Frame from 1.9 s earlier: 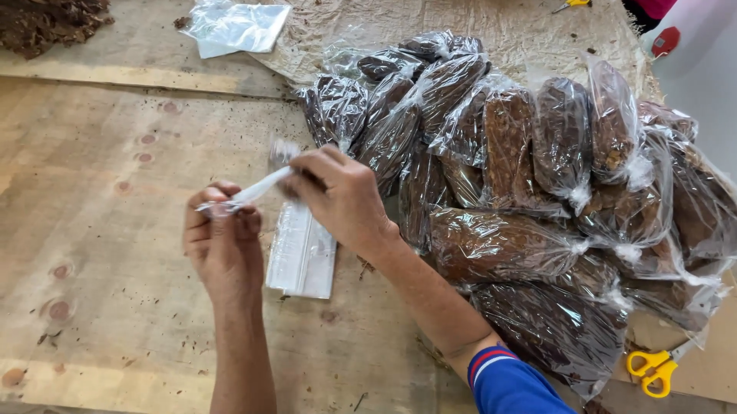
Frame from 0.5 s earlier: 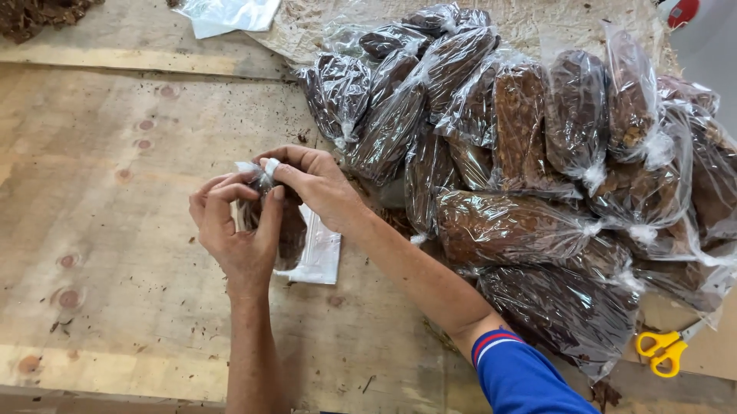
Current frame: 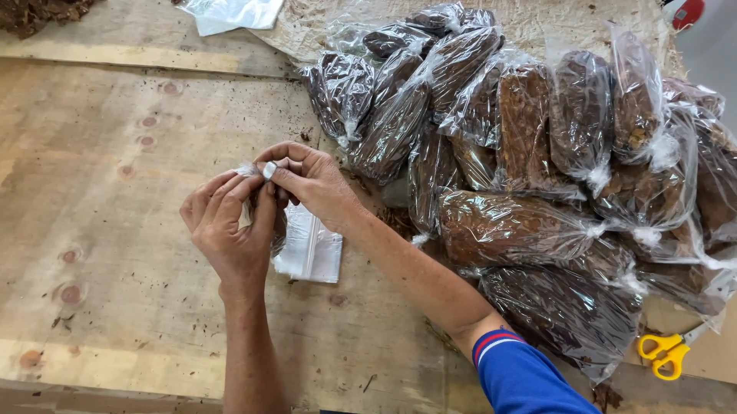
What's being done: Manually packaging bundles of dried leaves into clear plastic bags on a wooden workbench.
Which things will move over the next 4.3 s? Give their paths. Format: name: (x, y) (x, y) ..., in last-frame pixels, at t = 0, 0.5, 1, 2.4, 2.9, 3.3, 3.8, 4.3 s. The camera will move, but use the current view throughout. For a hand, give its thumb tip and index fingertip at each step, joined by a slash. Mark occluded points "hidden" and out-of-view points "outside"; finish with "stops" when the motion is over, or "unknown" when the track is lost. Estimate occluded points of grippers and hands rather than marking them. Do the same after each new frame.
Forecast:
knotted clear bag of dried leaves: (269, 219) (249, 205) (269, 214) (250, 209) (259, 231) (276, 205) (357, 120) (373, 139)
left hand: (271, 179)/(261, 177) (259, 181)/(252, 183) (253, 182)/(251, 177) (209, 192)/(203, 193) (205, 189)/(201, 192) (286, 212)/(256, 186) (237, 181)/(227, 169) (256, 192)/(250, 186)
right hand: (263, 169)/(257, 156) (257, 172)/(250, 160) (260, 185)/(253, 187) (234, 205)/(221, 169) (243, 203)/(223, 182) (282, 157)/(279, 132) (421, 64)/(449, 47) (352, 203)/(337, 132)

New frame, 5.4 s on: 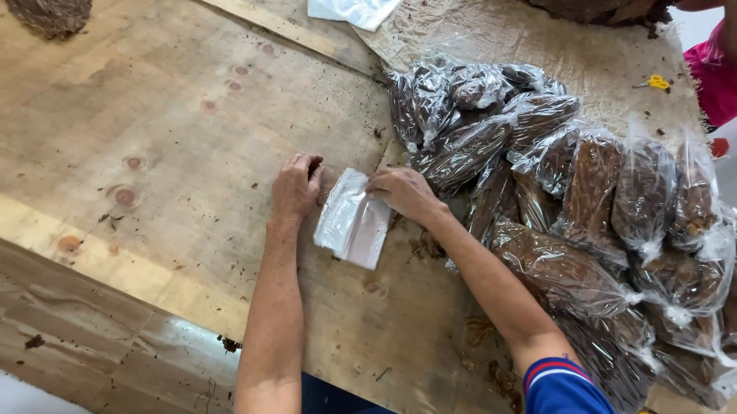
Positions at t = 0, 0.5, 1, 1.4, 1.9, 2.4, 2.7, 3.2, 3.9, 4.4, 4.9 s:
clear plastic bag: (351, 213) (350, 211) (366, 195) (355, 190) (344, 177) (328, 176) (336, 163) (317, 168) (355, 158) (363, 167) (329, 149)
left hand: (325, 169)/(321, 161) (352, 194)/(350, 189) (366, 179)/(361, 180) (335, 151)/(333, 161) (306, 143)/(305, 151) (258, 130)/(264, 142) (244, 133)/(257, 151) (226, 130)/(239, 146) (276, 129)/(286, 146) (258, 143)/(263, 151) (206, 138)/(213, 141)
right hand: (369, 196)/(365, 192) (356, 190)/(360, 185) (383, 149)/(388, 145) (382, 169)/(378, 154) (365, 185)/(365, 173) (378, 179)/(384, 169) (394, 148)/(393, 151) (387, 171)/(395, 169) (408, 138)/(415, 159) (469, 117)/(437, 141) (423, 150)/(439, 137)

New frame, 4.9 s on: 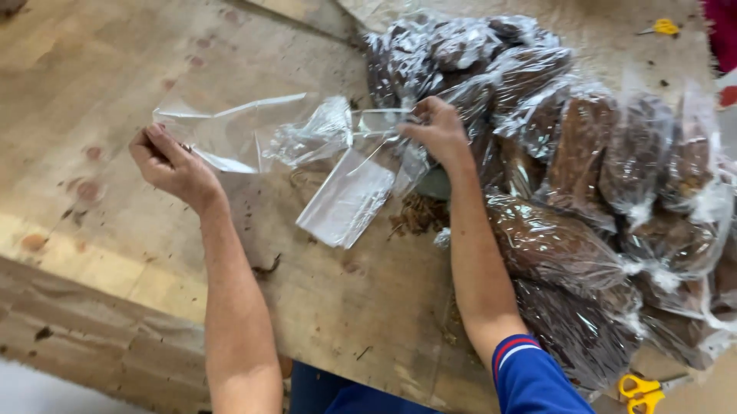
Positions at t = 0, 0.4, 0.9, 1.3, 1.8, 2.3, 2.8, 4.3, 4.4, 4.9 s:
clear plastic bag: (294, 132) (325, 134) (337, 143) (345, 136) (391, 118) (359, 120) (338, 135) (306, 132) (303, 131) (300, 139)
left hand: (153, 129)/(163, 131) (355, 154)/(350, 149) (327, 138)/(320, 134) (313, 138)/(317, 138) (322, 141)/(321, 135) (252, 114)/(251, 111) (239, 112)/(241, 122) (194, 111)/(200, 118) (188, 111)/(195, 117) (203, 114)/(211, 124)
right hand: (399, 126)/(416, 111) (340, 159)/(329, 115) (353, 134)/(353, 122) (377, 110)/(379, 108) (484, 66)/(480, 70) (455, 72)/(467, 64) (423, 85)/(425, 99) (384, 105)/(392, 108) (386, 104)/(391, 108) (362, 111)/(368, 114)

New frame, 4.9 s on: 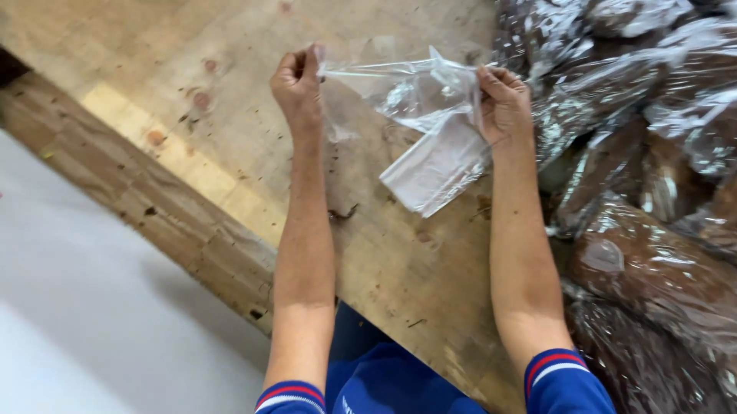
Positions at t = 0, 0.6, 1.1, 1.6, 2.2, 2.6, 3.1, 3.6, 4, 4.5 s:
clear plastic bag: (403, 90) (410, 76) (411, 74) (413, 76) (412, 80) (413, 77) (409, 75) (413, 72) (399, 82) (403, 83)
left hand: (314, 44)/(319, 56) (280, 39)/(317, 46) (320, 58)/(303, 48) (306, 56)/(302, 57) (299, 47)/(294, 37) (300, 47)/(298, 50) (271, 44)/(274, 39) (285, 39)/(255, 23) (446, 92)/(438, 80) (409, 76)/(407, 73)
right hand: (480, 70)/(487, 74) (504, 61)/(505, 59) (503, 59)/(503, 59) (512, 58)/(510, 63) (518, 56)/(518, 64) (504, 56)/(507, 51) (490, 67)/(513, 54) (479, 72)/(501, 47) (441, 88)/(445, 63) (438, 94)/(446, 72)

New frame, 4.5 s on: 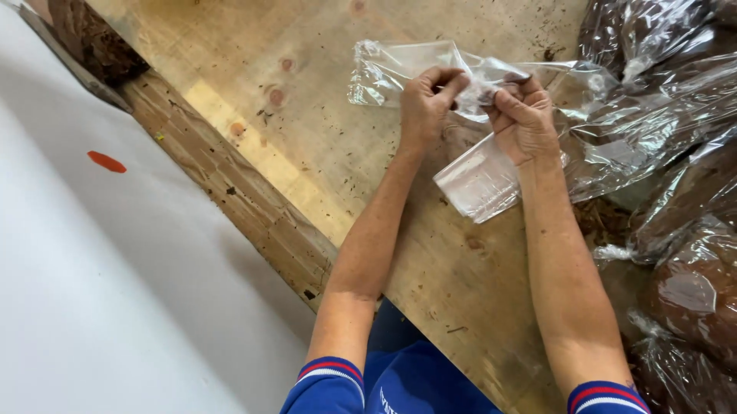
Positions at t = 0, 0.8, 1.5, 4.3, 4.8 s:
clear plastic bag: (461, 83) (478, 88) (494, 88) (506, 97) (554, 86)
folded bundle of brown dried leaves: hidden outside hidden hidden (419, 46)
left hand: (467, 76)/(466, 72) (477, 67)/(471, 69) (449, 52)/(449, 67) unknown
right hand: (497, 95)/(508, 72) (502, 70)/(498, 80) (477, 93)/(497, 89) (531, 78)/(517, 88) (624, 71)/(575, 51)

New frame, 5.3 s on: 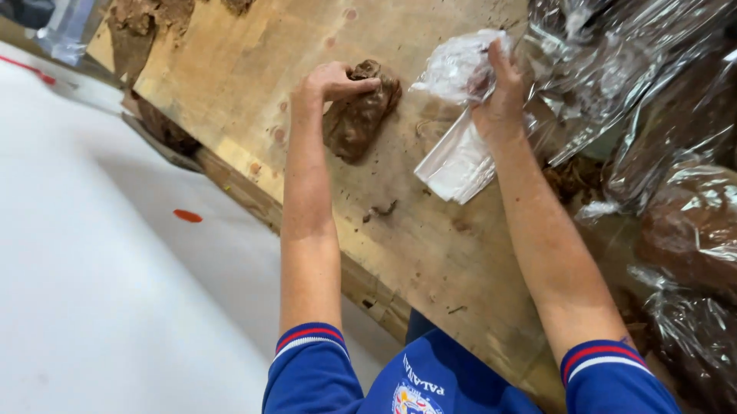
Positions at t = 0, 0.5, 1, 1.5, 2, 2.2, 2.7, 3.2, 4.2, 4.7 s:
clear plastic bag: (463, 67) (469, 53) (479, 28) (463, 40) (424, 41) (414, 52) (389, 42) (399, 41) (431, 20) (464, 13)
folded bundle of brown dried leaves: (362, 112) (365, 93) (407, 84) (401, 91) (416, 95) (419, 81) (398, 91) (397, 93) (429, 45) (459, 29)
left hand: (381, 79)/(350, 91) (376, 91)/(368, 75) (404, 81)/(402, 63) (415, 88)/(401, 72) (436, 99)/(419, 84) (427, 92)/(416, 78) (411, 86)/(372, 49) (401, 87)/(370, 56) (398, 86)/(396, 79) (422, 94)/(419, 69)
right hand: (491, 42)/(493, 40) (506, 33)/(501, 29) (494, 25)/(505, 1) (476, 36)/(482, 10) (410, 84)/(401, 64) (398, 105)/(387, 80) (414, 87)/(410, 33) (446, 73)/(442, 57) (437, 51)/(468, 39) (461, 38)/(488, 41)

